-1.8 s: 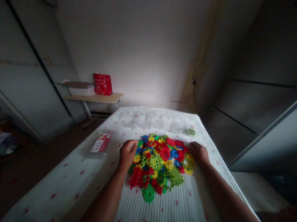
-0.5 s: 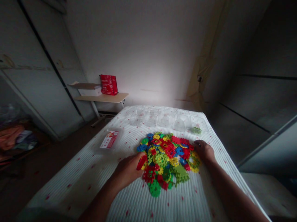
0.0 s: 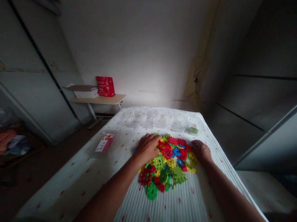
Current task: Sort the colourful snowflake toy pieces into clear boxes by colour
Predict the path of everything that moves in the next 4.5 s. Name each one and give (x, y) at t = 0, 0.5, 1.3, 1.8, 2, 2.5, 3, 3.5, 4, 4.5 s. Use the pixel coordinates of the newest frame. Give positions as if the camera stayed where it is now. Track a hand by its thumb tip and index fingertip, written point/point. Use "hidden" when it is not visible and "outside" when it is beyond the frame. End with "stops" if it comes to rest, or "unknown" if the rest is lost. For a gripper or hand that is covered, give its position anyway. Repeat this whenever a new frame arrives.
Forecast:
red ring-shaped toy piece: (166, 150) (168, 151) (166, 148) (144, 124) (137, 117) (136, 121) stops
red snowflake toy piece: (173, 141) (173, 141) (173, 141) (173, 141) (173, 141) (173, 141) (174, 141) (176, 138) (183, 141) (183, 140)
left hand: (157, 150)/(163, 140) (162, 150)/(168, 148) (161, 150)/(167, 146) unknown

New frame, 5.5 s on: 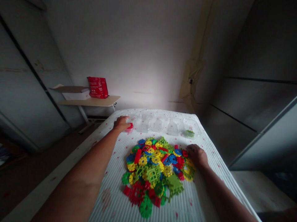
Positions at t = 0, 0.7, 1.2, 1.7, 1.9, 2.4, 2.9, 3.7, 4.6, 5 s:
red snowflake toy piece: (185, 154) (185, 154) (185, 154) (184, 152) (183, 151) (184, 150) (165, 138) hidden (129, 126) (129, 126)
right hand: (189, 149)/(186, 149) (193, 148)/(189, 147) (193, 147)/(190, 146) (193, 147)/(190, 146) (193, 148)/(190, 146) (193, 147)/(190, 146) (192, 148)/(190, 147) (192, 148)/(189, 148) (186, 158)/(183, 148) (189, 175)/(183, 160)

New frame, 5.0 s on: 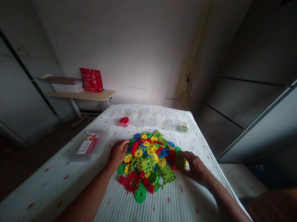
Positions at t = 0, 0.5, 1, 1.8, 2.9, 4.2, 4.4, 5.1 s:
light green lattice toy piece: (181, 160) (185, 161) (185, 158) (189, 153) (184, 127) (184, 127) hidden hidden
light green lattice toy piece: (158, 134) (158, 134) (158, 134) (158, 134) (158, 134) (186, 117) (182, 125) (182, 125)
right hand: (181, 166)/(176, 152) (184, 163)/(179, 151) (185, 161)/(180, 150) (186, 153)/(186, 143) (172, 134)/(169, 133) (185, 118)/(188, 117) (185, 116)/(186, 115) (173, 142)/(170, 140)

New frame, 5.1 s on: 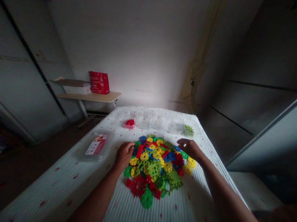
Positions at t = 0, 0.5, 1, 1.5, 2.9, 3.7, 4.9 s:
light green square toy piece: (174, 180) (174, 180) (176, 178) (174, 178) (189, 129) stops
light green lattice toy piece: hidden hidden hidden hidden (175, 180) (180, 161) (179, 167)
right hand: (179, 146)/(176, 144) (172, 148)/(169, 140) (186, 183)/(171, 166) (182, 186)/(168, 167) (196, 130)/(195, 129) (182, 170)/(178, 158) (182, 173)/(178, 159)

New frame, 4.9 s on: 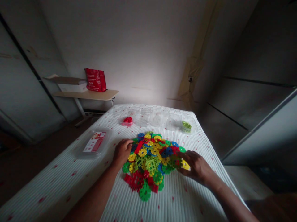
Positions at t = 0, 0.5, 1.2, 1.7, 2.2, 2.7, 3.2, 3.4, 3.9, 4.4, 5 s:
light green lattice toy piece: (176, 162) (177, 153) (178, 154) (178, 154) (178, 156) (179, 159) (191, 135) (192, 120) (185, 124) stops
right hand: (179, 167)/(176, 154) (181, 157)/(177, 148) (179, 158)/(176, 149) (181, 156)/(178, 148) (180, 160)/(177, 151) (178, 164)/(176, 154) (192, 139)/(192, 133) (192, 122)/(194, 120) (188, 123)/(187, 124) (174, 143)/(172, 144) (171, 145)/(170, 146)

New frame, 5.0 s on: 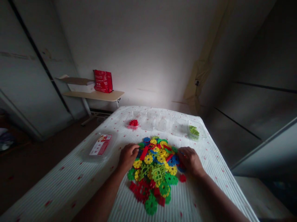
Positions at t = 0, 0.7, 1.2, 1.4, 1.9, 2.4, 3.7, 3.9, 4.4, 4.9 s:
light green lattice toy piece: (158, 173) (163, 168) (180, 156) (179, 157) (187, 149) (177, 154) (195, 130) stops
left hand: (136, 150)/(140, 148) (142, 155)/(147, 150) (144, 155)/(148, 150) (143, 155)/(147, 150) (143, 155)/(147, 150) (143, 155)/(147, 150) (143, 155)/(147, 150) (143, 154)/(147, 150) (145, 156)/(147, 150) (143, 159)/(148, 151)
right hand: (179, 153)/(177, 154) (165, 173)/(159, 159) (181, 163)/(177, 150) (183, 166)/(177, 153) (185, 153)/(185, 143) (181, 160)/(176, 144) (199, 130)/(204, 123) (205, 131)/(205, 127) (169, 148)/(163, 147) (160, 155)/(154, 153)

